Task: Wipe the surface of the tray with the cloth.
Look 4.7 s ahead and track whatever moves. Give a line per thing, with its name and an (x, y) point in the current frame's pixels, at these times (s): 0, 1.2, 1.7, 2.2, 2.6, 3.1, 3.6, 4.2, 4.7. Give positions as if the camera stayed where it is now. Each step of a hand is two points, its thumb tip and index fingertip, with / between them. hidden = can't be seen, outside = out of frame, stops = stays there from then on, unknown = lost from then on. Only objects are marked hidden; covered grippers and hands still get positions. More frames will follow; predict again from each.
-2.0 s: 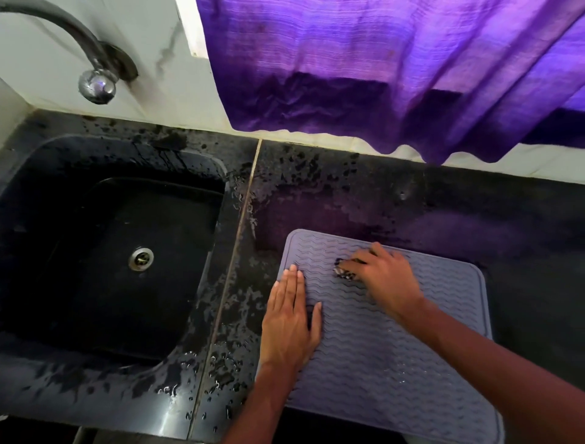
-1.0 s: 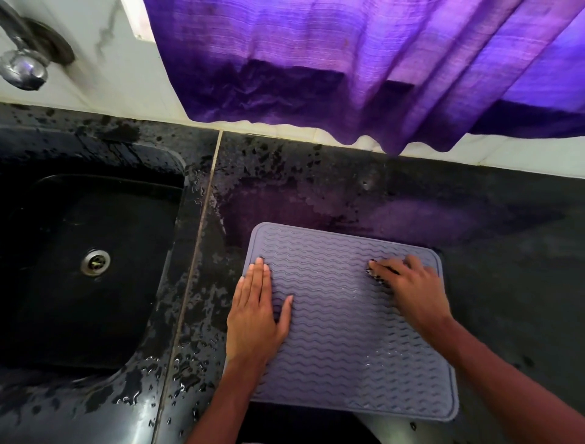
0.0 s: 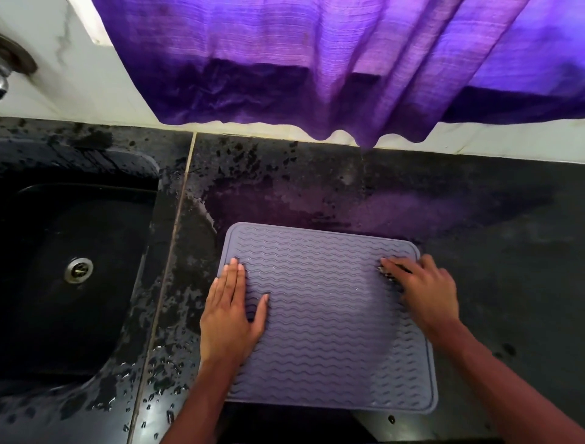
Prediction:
black and white checkered cloth: (388, 272) (400, 268) (305, 268) (429, 276) (331, 266) (430, 275) (353, 271) (391, 275) (303, 269)
right hand: (410, 293)/(390, 265) (427, 297)/(406, 262) (326, 275)/(303, 262) (460, 303)/(432, 269) (343, 282)/(328, 259) (453, 289)/(434, 267) (372, 292)/(355, 266) (409, 300)/(383, 266) (330, 281)/(300, 258)

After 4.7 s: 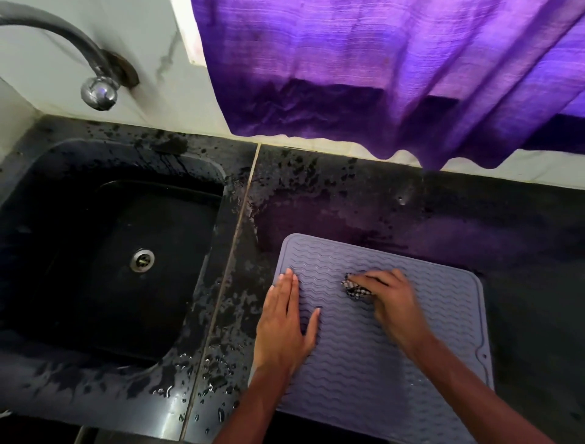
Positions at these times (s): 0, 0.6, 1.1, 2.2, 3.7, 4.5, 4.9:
black and white checkered cloth: (356, 288) (344, 276) (309, 279) (288, 268) (340, 264) (432, 281) (381, 276)
left hand: (315, 309)/(290, 278) (319, 308)/(275, 269) (319, 309)/(278, 271) (326, 316)/(282, 268) (323, 313)/(297, 276) (321, 310)/(294, 276) (321, 312)/(299, 275)
right hand: (383, 304)/(354, 276) (365, 299)/(342, 265) (325, 289)/(305, 266) (293, 269)/(276, 264) (352, 278)/(336, 250) (445, 293)/(430, 273) (394, 288)/(375, 265)

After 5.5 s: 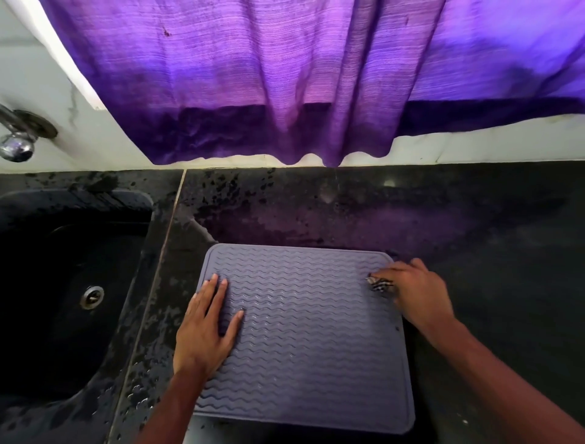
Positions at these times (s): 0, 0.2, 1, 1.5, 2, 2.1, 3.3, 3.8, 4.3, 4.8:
black and white checkered cloth: (381, 285) (359, 282) (398, 297) (369, 287) (302, 292) (310, 294) (212, 281) (220, 299) (311, 296) (236, 301)
left hand: (239, 312)/(221, 281) (239, 312)/(222, 280) (240, 311)/(222, 281) (239, 312)/(221, 281) (239, 313)/(222, 281) (239, 313)/(221, 281) (217, 316)/(188, 277) (210, 307)/(191, 280) (231, 308)/(218, 283) (224, 307)/(211, 280)
right hand: (396, 303)/(374, 278) (368, 291)/(348, 272) (404, 302)/(389, 286) (373, 289)/(362, 285) (299, 286)/(294, 274) (309, 292)/(303, 274) (211, 285)/(207, 278) (229, 305)/(221, 295) (331, 307)/(310, 286) (243, 310)/(229, 294)

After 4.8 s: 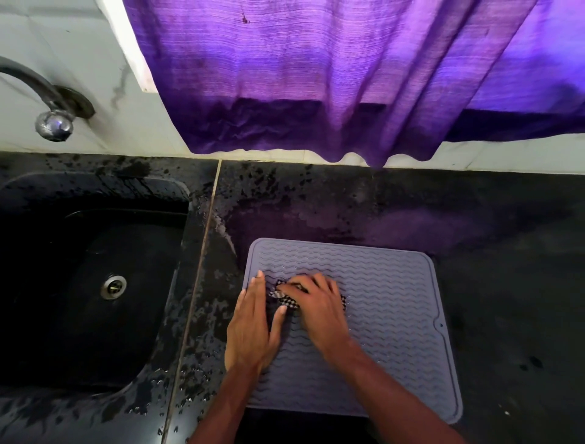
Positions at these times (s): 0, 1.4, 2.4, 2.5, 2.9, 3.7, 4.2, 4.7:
black and white checkered cloth: (287, 296) (309, 301) (340, 301) (363, 303) (337, 303) (357, 305) (403, 311) (369, 307)
right hand: (294, 305)/(280, 289) (321, 303)/(306, 296) (358, 309)/(343, 294) (385, 318)/(365, 297) (359, 324)/(338, 295) (374, 334)/(359, 297) (426, 331)/(409, 305) (389, 334)/(373, 302)

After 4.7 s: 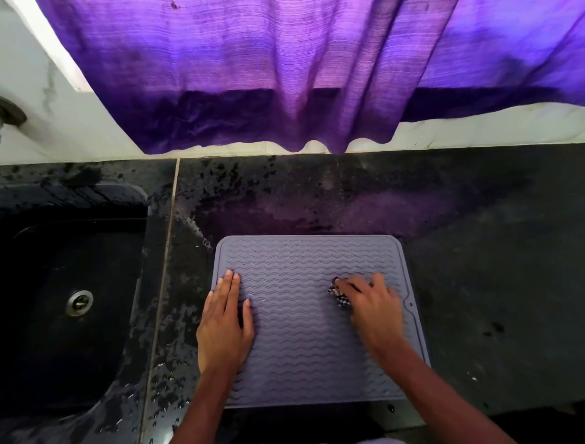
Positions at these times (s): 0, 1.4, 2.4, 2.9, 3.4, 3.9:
black and white checkered cloth: (340, 294) (340, 300) (328, 301) (409, 288) (408, 328) (423, 323)
right hand: (360, 318)/(343, 289) (356, 322)/(337, 292) (346, 323)/(332, 293) (423, 298)/(412, 280) (428, 371)/(409, 331) (429, 323)/(409, 310)

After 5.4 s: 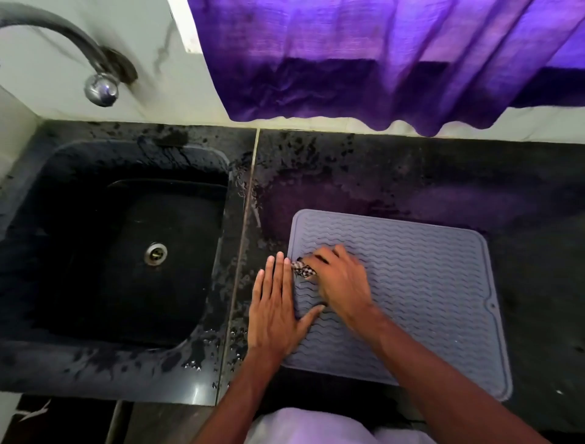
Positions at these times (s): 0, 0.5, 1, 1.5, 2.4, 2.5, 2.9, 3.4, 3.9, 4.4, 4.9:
black and white checkered cloth: (304, 269) (342, 261) (357, 277) (347, 274) (413, 275) (374, 271) (377, 285) (485, 292) (390, 280) (501, 298) (386, 283)
left hand: (320, 301)/(281, 261) (317, 294)/(287, 258) (311, 296)/(292, 260) (321, 291)/(314, 257) (322, 289)/(312, 256) stops
right hand: (320, 287)/(305, 262) (346, 274)/(338, 250) (365, 309)/(361, 274) (347, 285)/(349, 259) (412, 283)/(422, 266) (370, 282)/(379, 260) (381, 311)/(383, 283) (490, 305)/(495, 287) (395, 309)/(397, 282) (506, 314)/(511, 294) (390, 310)/(392, 280)

